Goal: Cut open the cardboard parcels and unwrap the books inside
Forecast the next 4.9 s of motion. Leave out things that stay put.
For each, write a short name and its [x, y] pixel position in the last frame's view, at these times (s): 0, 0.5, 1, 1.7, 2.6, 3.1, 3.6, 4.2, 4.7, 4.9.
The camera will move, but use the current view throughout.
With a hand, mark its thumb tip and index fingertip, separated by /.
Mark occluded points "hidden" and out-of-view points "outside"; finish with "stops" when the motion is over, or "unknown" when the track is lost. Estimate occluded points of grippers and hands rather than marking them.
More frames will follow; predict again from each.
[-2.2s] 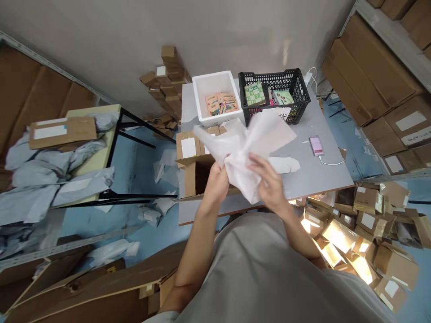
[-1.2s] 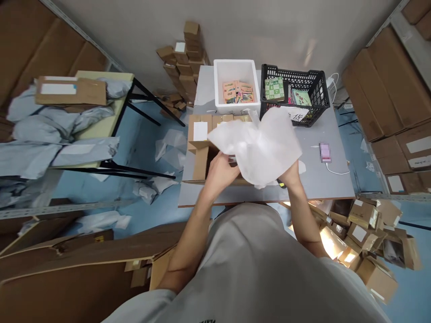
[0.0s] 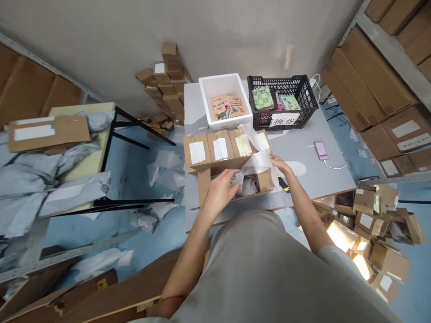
white foam wrapping sheet: [258, 163] [272, 156] [258, 108] [218, 170] [227, 188] [236, 185] [236, 185] [285, 207] [329, 227] [351, 243]
open cardboard box: [234, 185] [234, 185] [234, 185] [234, 185] [234, 185] [234, 185] [234, 182] [243, 196] [306, 215] [323, 226]
left hand: [239, 182]/[241, 173] [254, 169]/[260, 155] [239, 172]/[237, 170] [218, 176]/[232, 172] [230, 197]/[232, 193] [180, 196]/[186, 194] unknown
right hand: [263, 155]/[265, 154] [280, 150]/[278, 153] [265, 159]/[259, 159] [239, 175]/[240, 163] unknown

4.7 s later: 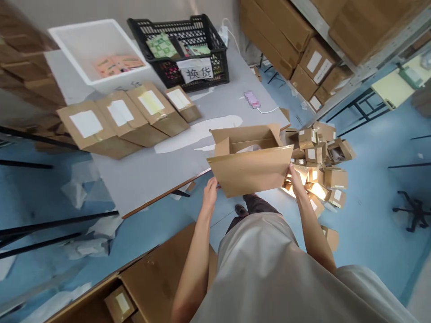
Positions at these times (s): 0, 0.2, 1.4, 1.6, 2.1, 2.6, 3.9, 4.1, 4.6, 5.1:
white foam wrapping sheet: [249, 149] [273, 157] hidden hidden hidden hidden hidden hidden hidden hidden
open cardboard box: [251, 161] [270, 167] [331, 155] stops
small taped cardboard parcel: [182, 102] [182, 102] [182, 102] [182, 102] [182, 102] [182, 102] [173, 156] [171, 171] [171, 165] [172, 169]
left hand: [216, 177]/[220, 176] [239, 177]/[241, 176] [302, 167]/[296, 170] [270, 166]/[265, 170] [162, 178]/[165, 182] [114, 140]/[124, 146] [152, 168]/[152, 163] [163, 185]/[162, 176] [162, 181]/[163, 179] [153, 184]/[158, 183]
right hand: [289, 162]/[281, 168] [310, 172]/[299, 175] unknown

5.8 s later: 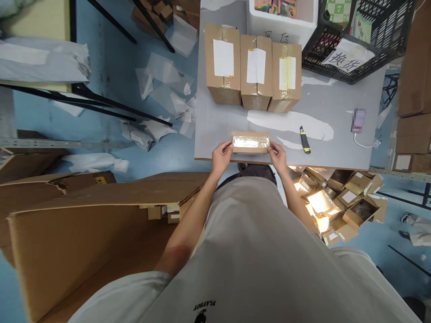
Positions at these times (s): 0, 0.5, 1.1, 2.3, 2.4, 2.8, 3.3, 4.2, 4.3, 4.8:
small taped cardboard parcel: [251, 144] [250, 146] [249, 144] [250, 152] [253, 151] [266, 149] [264, 147] [276, 144] [272, 142] [268, 142]
left hand: [233, 145]/[233, 141] [228, 152]/[230, 147] [234, 149]/[234, 144] [232, 152]/[234, 149] [234, 153]/[236, 149] [242, 149]/[243, 146] [253, 148]/[252, 145] [260, 148]/[259, 147] [256, 147]/[255, 145] [255, 148]/[253, 142]
right hand: [267, 147]/[267, 142] [270, 149]/[269, 148] [265, 148]/[265, 144] [266, 153]/[264, 150] [266, 154]/[264, 150] [279, 151]/[276, 150] [274, 150]/[271, 148] [293, 144]/[290, 140] [289, 143]/[285, 140] [285, 143]/[282, 142]

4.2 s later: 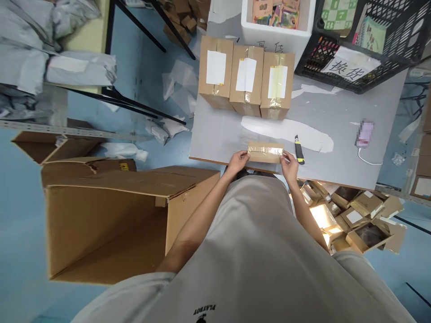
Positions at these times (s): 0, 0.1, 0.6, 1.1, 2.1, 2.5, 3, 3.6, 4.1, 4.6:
small taped cardboard parcel: [265, 153] [261, 151] [258, 150] [275, 150] [275, 151] [253, 147] [243, 147] [247, 151] stops
tall cardboard parcel with white label: [215, 72] [215, 72] [215, 72] [215, 72] [215, 72] [215, 72] [215, 72] [214, 73] [230, 74] [254, 74]
tall cardboard parcel with white label: [246, 79] [246, 79] [246, 79] [246, 79] [246, 79] [246, 79] [246, 79] [246, 79] [260, 82] [284, 78]
tall cardboard parcel with yellow-taped label: [277, 84] [277, 84] [277, 84] [277, 84] [277, 84] [277, 84] [277, 84] [275, 88] [290, 90] [315, 83]
left hand: [249, 155]/[250, 154] [245, 154]/[245, 152] [242, 155]/[242, 149] [258, 155]/[258, 150] [261, 158]/[263, 151] [243, 149]/[241, 146] [225, 146]/[226, 144] [204, 85]/[199, 85] [225, 90]/[222, 91] [244, 104]/[238, 98]
right hand: [281, 155]/[280, 151] [277, 154]/[276, 149] [274, 153]/[273, 151] [282, 153]/[285, 150] [292, 154]/[293, 152] [268, 153]/[266, 150] [255, 153]/[255, 151] [278, 104]/[291, 101] [288, 107]/[292, 103] [296, 131]/[306, 129]

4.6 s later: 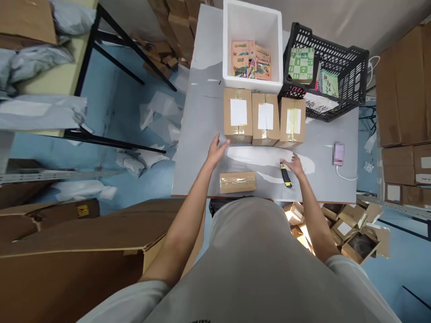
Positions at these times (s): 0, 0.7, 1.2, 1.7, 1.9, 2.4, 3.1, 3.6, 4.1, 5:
small taped cardboard parcel: [238, 182] [241, 179] [237, 182] [234, 184] [234, 184] [241, 182] [231, 185] [252, 175] stops
black and yellow utility knife: [286, 176] [272, 171] [238, 185] [235, 184] [234, 185] [264, 179] [257, 187] [270, 175] [255, 190] [248, 193]
left hand: [230, 141]/[223, 133] [236, 188]/[217, 169] [230, 191]/[226, 176] [227, 193]/[228, 177] [227, 193]/[229, 177] [228, 191]/[227, 176] [216, 190]/[211, 179] [241, 179]/[241, 173] [239, 178]/[240, 176] [240, 178]/[240, 177]
right hand: [281, 158]/[290, 153] [268, 172]/[269, 168] [236, 186]/[239, 182] [233, 186]/[237, 183] [236, 184]/[236, 183] [259, 180]/[260, 180] [245, 185]/[253, 183] [258, 172]/[264, 172] [256, 192]/[253, 182] [251, 194]/[249, 186]

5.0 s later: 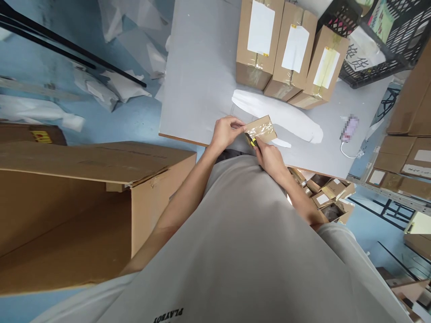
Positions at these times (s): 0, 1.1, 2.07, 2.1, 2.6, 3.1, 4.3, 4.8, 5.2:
small taped cardboard parcel: [261, 131] [259, 131] [258, 130] [258, 132] [261, 133] [261, 133] [259, 135] [242, 136] [260, 136]
black and yellow utility knife: [255, 144] [257, 147] [273, 143] [278, 139] [274, 140] [272, 139] [277, 150] [268, 145] [287, 135]
left hand: [245, 128]/[245, 127] [244, 127]/[244, 126] [243, 125]/[244, 121] [245, 125]/[245, 120] [265, 135]/[268, 132] [265, 135]/[268, 132] [261, 135]/[264, 131] [232, 141]/[228, 129] [249, 141]/[242, 123]
right hand: [256, 147]/[254, 139] [258, 149]/[255, 145] [272, 146]/[267, 142] [276, 141]/[271, 136] [275, 143]/[272, 135] [274, 145]/[273, 138] [277, 154]/[276, 149] [262, 133]/[263, 138] [284, 135]/[282, 135]

